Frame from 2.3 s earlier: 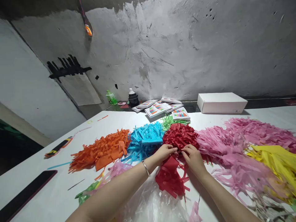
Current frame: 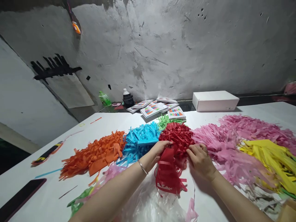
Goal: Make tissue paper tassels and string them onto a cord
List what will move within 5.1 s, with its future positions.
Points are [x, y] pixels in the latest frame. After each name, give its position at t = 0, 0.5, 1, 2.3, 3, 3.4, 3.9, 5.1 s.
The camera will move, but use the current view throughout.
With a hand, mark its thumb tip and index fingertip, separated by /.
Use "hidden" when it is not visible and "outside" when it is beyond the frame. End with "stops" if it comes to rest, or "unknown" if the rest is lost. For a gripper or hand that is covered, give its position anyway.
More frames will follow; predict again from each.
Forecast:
red tissue paper tassel: [170, 168] [169, 165] [171, 169] [183, 137] [213, 176] outside outside outside
red fringed tissue sheet: hidden hidden hidden [150, 137] [150, 155] [169, 221] outside outside
left hand: [172, 140]/[174, 140] [172, 138]/[172, 137] [176, 154]/[178, 153] [158, 113]/[160, 113] [190, 172]/[192, 151] outside outside outside
right hand: [188, 154]/[184, 152] [179, 156]/[180, 155] [183, 163]/[182, 159] [201, 162]/[202, 155] [241, 206]/[219, 190] outside outside outside

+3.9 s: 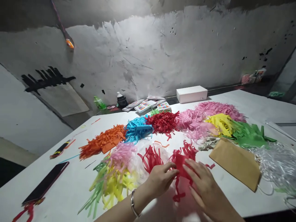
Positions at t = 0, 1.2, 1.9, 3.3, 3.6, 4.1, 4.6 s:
red tissue paper tassel: [184, 165] [193, 190] [195, 191] [189, 184] [188, 183] [189, 183] [194, 194]
red fringed tissue sheet: [152, 160] [155, 174] stops
left hand: [175, 174]/[180, 173] [181, 202]/[188, 201] [183, 200]/[189, 195] [176, 189]/[181, 188] [176, 187]/[178, 187] [173, 194]/[177, 189] [183, 193]/[189, 188]
right hand: [198, 180]/[185, 165] [221, 194]/[214, 183] [235, 188]/[226, 175] [194, 181]/[194, 187] [194, 175]/[194, 174] [199, 194]/[192, 190] [209, 207]/[198, 198]

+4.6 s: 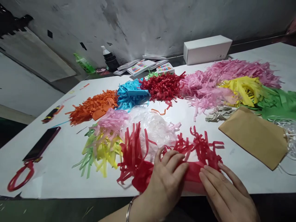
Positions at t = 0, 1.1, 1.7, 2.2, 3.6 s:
red tissue paper tassel: [194, 171] [190, 166] [192, 162] [192, 174] [198, 172]
left hand: [180, 169]/[188, 164] [175, 163]/[174, 169] [181, 171]/[183, 172] [176, 176]/[181, 177] [183, 176]/[184, 179]
right hand: [212, 187]/[198, 175] [202, 162]/[201, 164] [190, 174]/[185, 171] [203, 188]/[192, 178] [205, 186]/[198, 181]

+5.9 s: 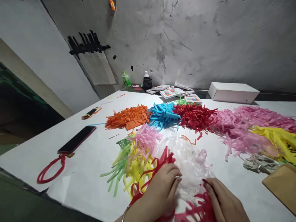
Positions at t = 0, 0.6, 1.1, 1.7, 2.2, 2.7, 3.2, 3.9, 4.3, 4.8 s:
red tissue paper tassel: hidden [197, 199] [196, 178] [199, 184] [196, 187] [195, 189] [192, 191] [191, 191] [172, 138] [152, 135]
red fringed tissue sheet: [155, 185] [155, 185] [155, 185] [155, 185] [155, 185] [155, 185] [155, 185] [155, 185] [155, 185] [161, 188]
left hand: [180, 179]/[185, 180] [171, 176]/[174, 178] [178, 189]/[178, 182] [183, 156]/[187, 160] [195, 155]/[191, 155] [193, 157]/[192, 156] [190, 159]/[193, 159] [188, 159]/[190, 162] [155, 131]/[157, 131] [146, 220]/[149, 216]

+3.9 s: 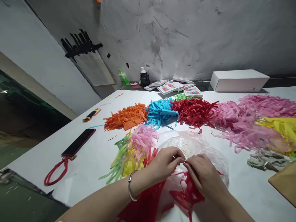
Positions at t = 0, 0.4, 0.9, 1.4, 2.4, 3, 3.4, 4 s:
red tissue paper tassel: [190, 190] [169, 136] [149, 133] stops
red fringed tissue sheet: [146, 196] [146, 196] [152, 193] outside outside outside [228, 216] [234, 216]
left hand: [182, 161]/[185, 164] [147, 133]/[149, 132] outside/[143, 219] outside outside outside outside outside
right hand: [186, 164]/[184, 168] [164, 215]/[158, 205] outside/[154, 213] outside outside outside outside outside

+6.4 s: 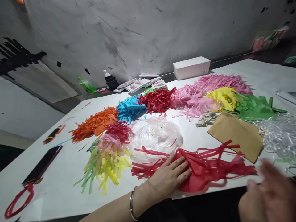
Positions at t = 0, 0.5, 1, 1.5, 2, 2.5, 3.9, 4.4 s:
red fringed tissue sheet: [194, 170] [193, 171] [183, 172] [184, 169] [182, 162] [185, 163] [181, 167] [178, 166]
left hand: [183, 182]/[193, 171] [175, 188]/[193, 173] [167, 177]/[176, 164] [180, 197]/[188, 182] [170, 167]/[174, 170] [175, 157]/[172, 160] [168, 163]/[169, 168] [171, 163]/[169, 166]

